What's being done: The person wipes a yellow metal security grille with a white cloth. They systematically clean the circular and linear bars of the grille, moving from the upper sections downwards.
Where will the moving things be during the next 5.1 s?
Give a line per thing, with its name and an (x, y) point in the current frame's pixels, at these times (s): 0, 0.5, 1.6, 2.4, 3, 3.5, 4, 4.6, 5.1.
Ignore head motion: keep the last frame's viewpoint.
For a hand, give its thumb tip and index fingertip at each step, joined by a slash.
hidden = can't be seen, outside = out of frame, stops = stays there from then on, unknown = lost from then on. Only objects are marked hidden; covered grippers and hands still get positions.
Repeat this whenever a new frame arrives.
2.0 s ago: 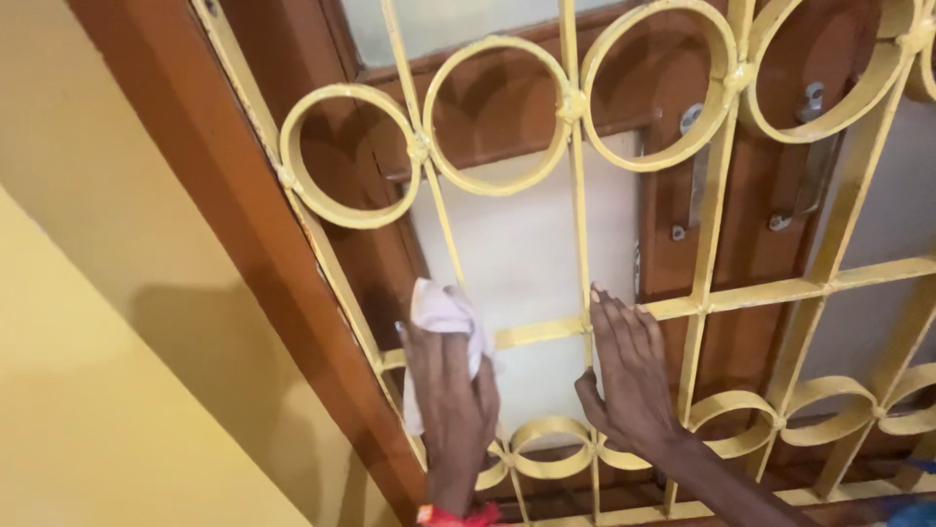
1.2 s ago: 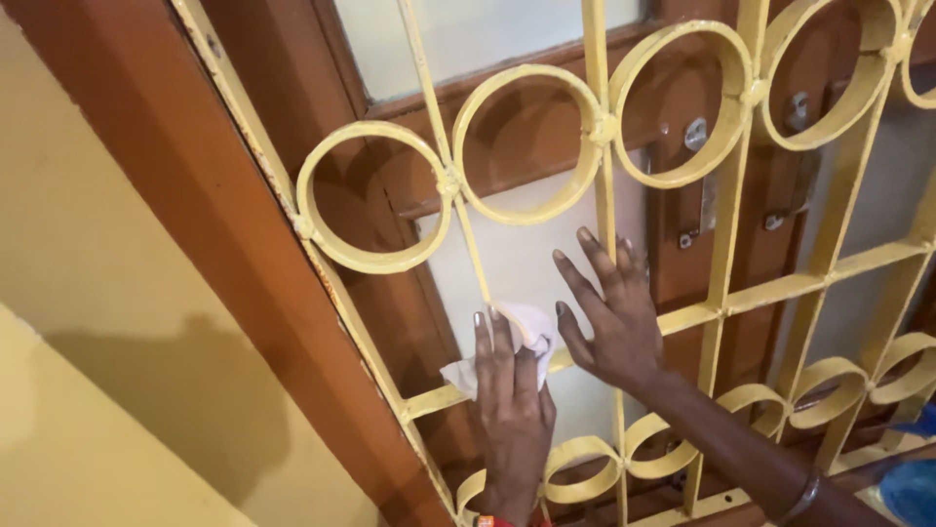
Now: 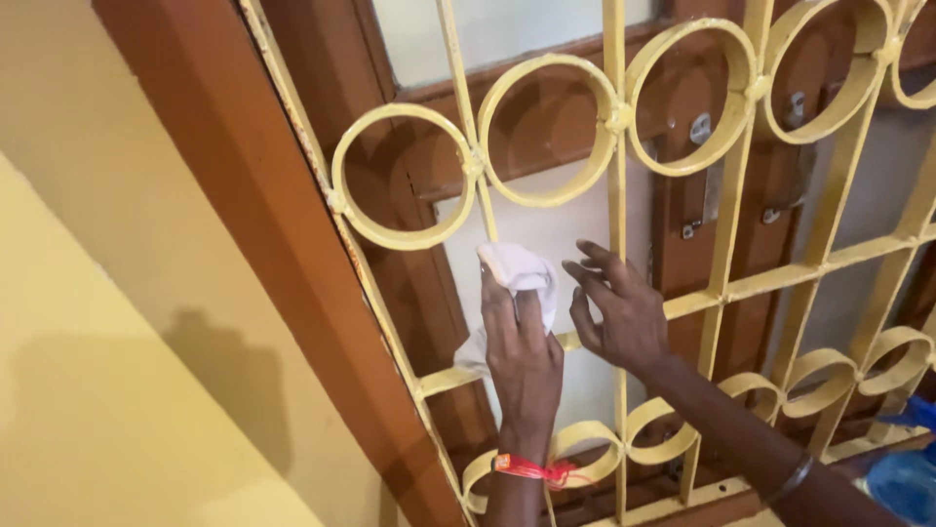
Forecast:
white cloth: (512, 296) (521, 377) (420, 401) (483, 382) (513, 408) (501, 373) (559, 347) (463, 302) (486, 244)
left hand: (532, 324)/(526, 279) (539, 414)/(525, 353) (483, 390)/(458, 360) (521, 365)/(516, 338) (544, 416)/(526, 370) (564, 387)/(540, 336) (620, 354)/(595, 316) (528, 313)/(494, 283) (508, 269)/(505, 217)
right hand: (582, 292)/(567, 264) (587, 290)/(580, 277) (594, 293)/(587, 282) (595, 301)/(586, 288) (592, 304)/(585, 291) (614, 351)/(593, 318) (640, 291)/(628, 279) (630, 277)/(642, 221) (593, 267)/(615, 201)

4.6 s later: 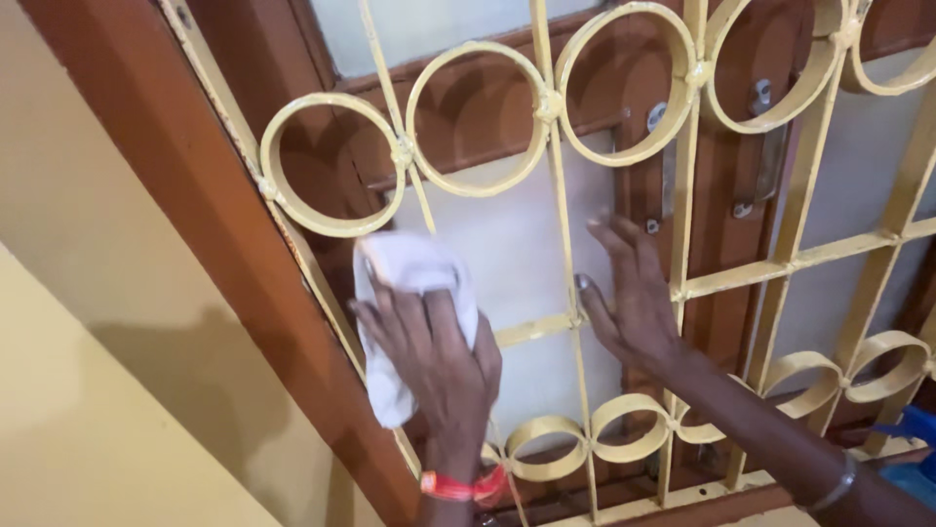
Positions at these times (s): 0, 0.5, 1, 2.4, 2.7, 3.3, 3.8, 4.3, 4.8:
white cloth: (412, 300) (439, 243) (474, 327) (518, 232) (513, 239) (674, 235) (639, 260) (633, 214) (652, 297)
left hand: (478, 313)/(444, 283) (463, 269)/(457, 218) (492, 365)/(480, 319) (475, 266)/(438, 218) (458, 278)/(428, 225) (514, 271)/(492, 222) (550, 251)/(542, 188) (554, 250)/(545, 186) (551, 259)/(544, 192)
right hand: (587, 281)/(597, 225) (549, 270)/(569, 205) (559, 259)/(576, 202) (524, 248)/(568, 180) (545, 264)/(538, 199) (703, 250)/(714, 185) (669, 264)/(670, 213) (652, 222)/(645, 192) (679, 324)/(659, 288)

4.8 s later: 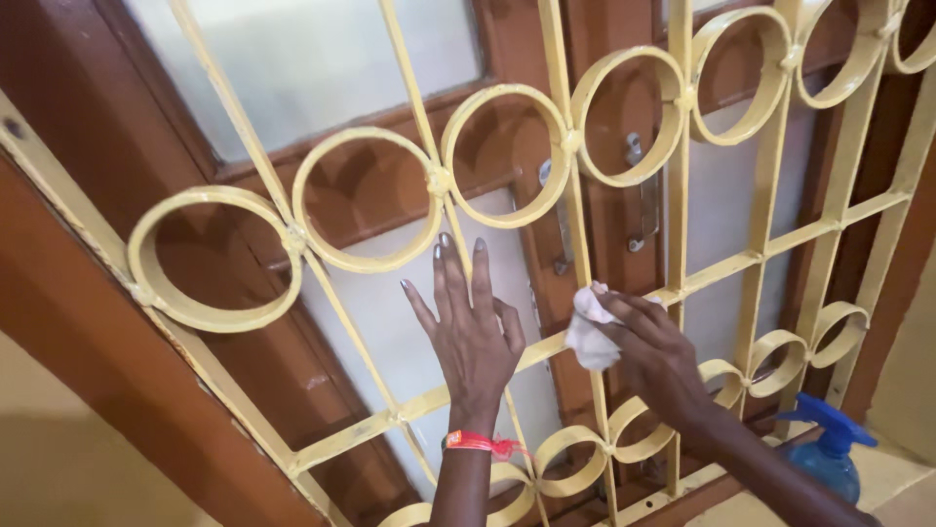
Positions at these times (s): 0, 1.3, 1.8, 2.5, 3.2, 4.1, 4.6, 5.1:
white cloth: (594, 326) (558, 278) (570, 320) (652, 270) (759, 170) (839, 227) (809, 196) (830, 127)
left hand: (495, 305)/(478, 244) (491, 323)/(476, 258) (505, 310)/(479, 261) (576, 276)/(567, 213) (665, 248)/(655, 195) (673, 254)/(677, 196) (756, 220)/(766, 157) (748, 236)/(757, 163)
right hand: (623, 348)/(599, 317) (583, 290)/(576, 248) (607, 339)/(577, 305) (689, 272)/(663, 240) (769, 180)/(768, 141) (856, 237)/(859, 202) (828, 218)/(829, 179) (836, 138)/(848, 97)

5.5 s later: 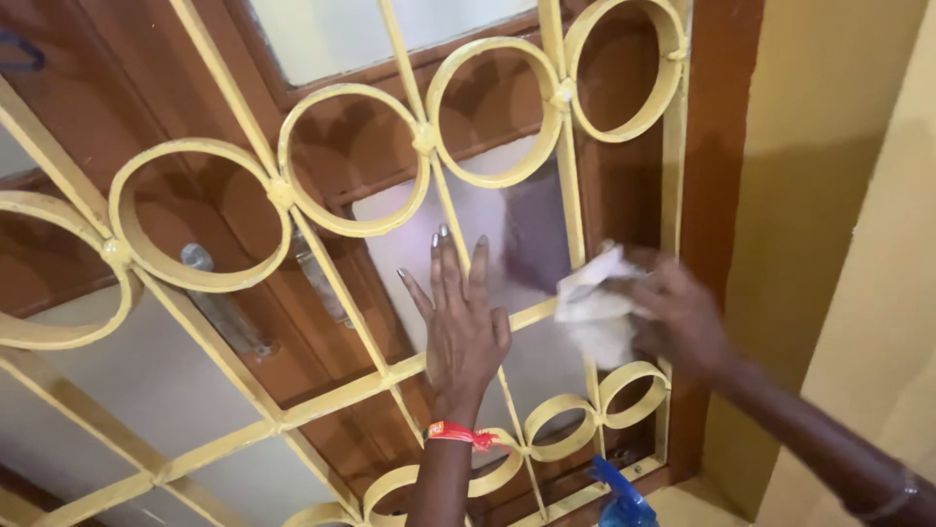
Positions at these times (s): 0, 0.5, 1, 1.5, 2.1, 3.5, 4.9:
white cloth: (601, 305) (643, 212) (607, 289) (602, 278) (529, 323) (458, 329) (367, 353)
left hand: (493, 308)/(477, 239) (492, 304)/(478, 240) (489, 302)/(475, 239) (488, 307)/(467, 254) (481, 367)/(443, 332) (381, 320)/(311, 269) (222, 331)/(120, 296)
right hand: (639, 314)/(616, 274) (663, 230)/(657, 198) (611, 306)/(606, 270) (612, 307)/(606, 269) (550, 338)/(538, 302) (506, 342)/(470, 317) (394, 373)/(375, 353)

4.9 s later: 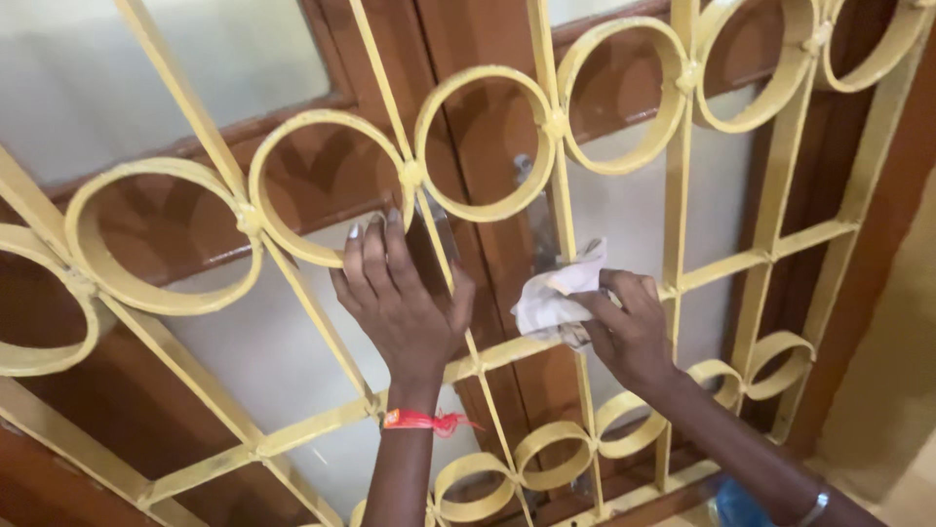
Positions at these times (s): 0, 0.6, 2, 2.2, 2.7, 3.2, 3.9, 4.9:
white cloth: (559, 297) (573, 239) (553, 204) (547, 228) (563, 325) (604, 309) (570, 316) (558, 284)
left hand: (453, 264)/(390, 221) (451, 263)/(392, 220) (445, 268)/(379, 222) (447, 271)/(383, 225) (446, 272)/(382, 222) (448, 271)/(387, 222) (458, 285)/(397, 228) (452, 276)/(390, 237)
right hand: (582, 317)/(573, 296) (608, 229)/(590, 196) (574, 220)/(569, 190) (557, 221)/(550, 197) (566, 331)/(561, 307) (600, 305)/(593, 276) (579, 321)/(570, 295) (573, 288)/(563, 262)

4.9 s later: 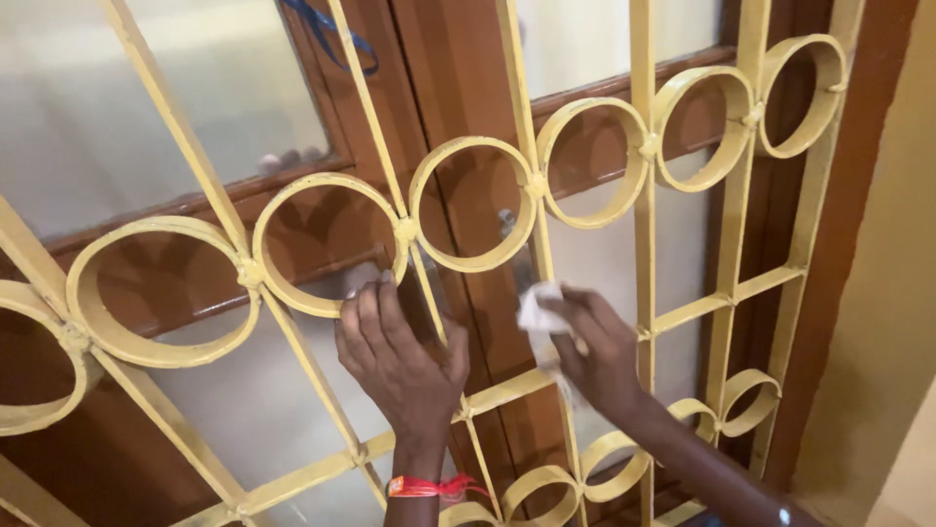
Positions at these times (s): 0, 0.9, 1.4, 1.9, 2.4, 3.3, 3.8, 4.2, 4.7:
white cloth: (543, 319) (549, 296) (561, 370) (490, 405) (467, 337) (459, 406) (453, 445) (326, 369) (376, 432)
left hand: (442, 316)/(384, 280) (424, 346)/(389, 305) (429, 349)/(393, 302) (410, 366)/(364, 330) (399, 390)/(357, 349) (384, 415)/(366, 353) (330, 420)/(241, 391) (235, 428)/(140, 401) (229, 421)/(161, 400)
right hand: (556, 323)/(546, 298) (555, 306)/(547, 267) (568, 386)/(561, 353) (490, 418)/(477, 387) (486, 352)/(460, 314) (476, 426)/(459, 395) (467, 462)/(443, 436) (343, 395)/(314, 346) (394, 462)/(373, 421)

